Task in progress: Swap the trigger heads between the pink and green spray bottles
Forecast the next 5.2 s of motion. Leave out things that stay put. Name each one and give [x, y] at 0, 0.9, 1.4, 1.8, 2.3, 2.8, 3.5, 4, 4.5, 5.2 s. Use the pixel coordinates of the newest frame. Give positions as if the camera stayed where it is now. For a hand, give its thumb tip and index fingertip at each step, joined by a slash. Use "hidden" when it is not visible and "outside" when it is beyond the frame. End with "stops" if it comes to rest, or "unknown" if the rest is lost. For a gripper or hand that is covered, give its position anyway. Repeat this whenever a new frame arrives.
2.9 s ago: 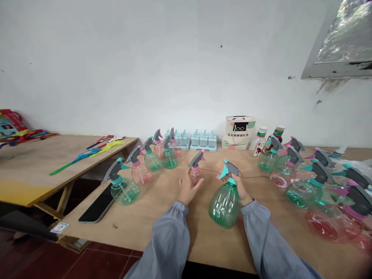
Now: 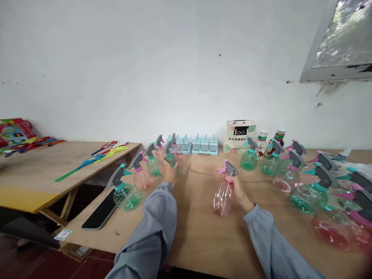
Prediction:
pink spray bottle: [224, 195] [232, 209] [231, 209] [227, 207] [235, 189] [245, 181] [257, 171] stops
green spray bottle: [170, 158] [193, 174] [193, 174] [193, 175] [194, 175] [194, 176] [208, 185] [223, 197] [224, 196] [227, 210]
pink spray bottle: [176, 149] [176, 149] [176, 149] [176, 149] [176, 149] [176, 149] [176, 149] [176, 149] [182, 160] [192, 177]
left hand: [177, 160]/[162, 154] [197, 181]/[187, 170] [197, 181]/[187, 170] [197, 181]/[187, 170] [198, 182]/[187, 170] [198, 182]/[189, 170] [213, 193]/[201, 183] [188, 162]/[183, 156] unknown
right hand: [227, 174]/[219, 171] [230, 175]/[221, 180] [228, 177]/[219, 181] [227, 178]/[218, 181] [241, 171]/[235, 172] unknown

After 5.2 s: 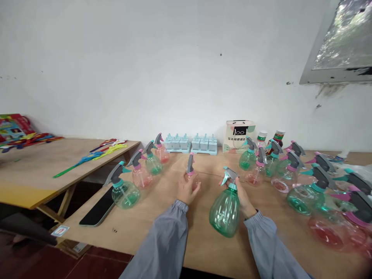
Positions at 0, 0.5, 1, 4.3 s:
green spray bottle: [225, 208] [227, 209] hidden [271, 191]
pink spray bottle: [191, 176] [191, 176] [190, 175] [226, 193]

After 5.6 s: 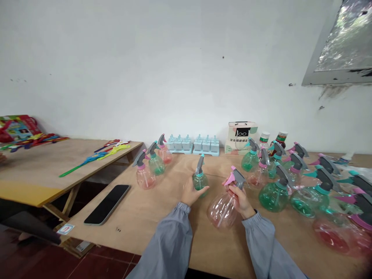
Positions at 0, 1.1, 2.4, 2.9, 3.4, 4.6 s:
pink spray bottle: [224, 206] [223, 202] [298, 223] stops
green spray bottle: [200, 178] [200, 178] [202, 180] [216, 188] [220, 198] [218, 198]
pink spray bottle: [145, 174] [145, 174] [145, 174] [145, 174] hidden [185, 175]
left hand: [207, 187]/[197, 174] [208, 187]/[198, 174] [209, 188]/[199, 175] [213, 192]/[211, 179] unknown

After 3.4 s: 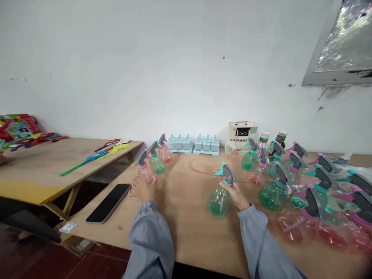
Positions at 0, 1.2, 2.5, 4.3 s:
green spray bottle: [221, 197] [218, 197] [227, 179] [232, 158]
right hand: [218, 182]/[217, 170] [228, 175]/[222, 177] [219, 170]/[226, 166] unknown

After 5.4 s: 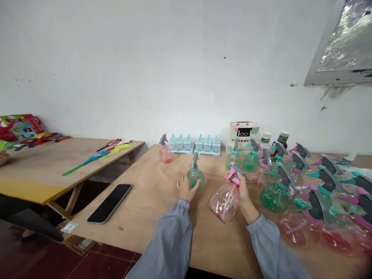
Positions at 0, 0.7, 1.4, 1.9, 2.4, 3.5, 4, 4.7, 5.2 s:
pink spray bottle: [226, 198] [223, 204] [224, 193] [238, 179] [237, 168] stops
green spray bottle: [195, 175] [196, 174] [195, 175] [197, 175] [198, 177] [217, 192] [223, 204] [222, 211] [221, 210]
pink spray bottle: [166, 152] [166, 152] [166, 152] [166, 152] [166, 152] [166, 151] [188, 174] [193, 178] [194, 179]
left hand: [198, 180]/[190, 170] [198, 180]/[190, 170] [198, 180]/[191, 170] [199, 180]/[191, 170] [200, 181]/[193, 171] [172, 150]/[169, 147] [194, 181]/[194, 173] [200, 185]/[200, 177] [200, 186]/[200, 176]
right hand: [237, 171]/[229, 174] [231, 174]/[223, 177] [234, 172]/[229, 174] [236, 162]/[236, 162] [229, 173]/[248, 161] [213, 178]/[214, 167] [226, 174]/[215, 173] [225, 182]/[218, 184] [225, 182]/[214, 180]

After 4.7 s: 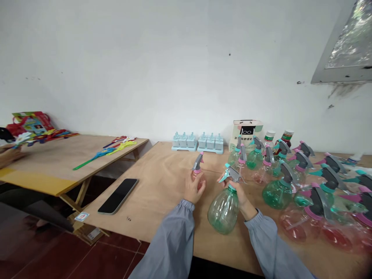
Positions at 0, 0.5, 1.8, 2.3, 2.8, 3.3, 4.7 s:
green spray bottle: [224, 206] [223, 205] [244, 190] stops
pink spray bottle: [197, 174] [198, 175] [199, 179] [200, 179] [208, 186] [214, 195] [210, 191]
left hand: [203, 182]/[203, 173] [204, 182]/[204, 173] [204, 187]/[199, 174] [206, 173]/[202, 154] [208, 172]/[212, 166] [218, 175]/[216, 175] [208, 176]/[206, 176]
right hand: [229, 179]/[221, 181] [228, 179]/[217, 177] [242, 175]/[245, 170] [239, 180]/[245, 174] [241, 184]/[247, 179] stops

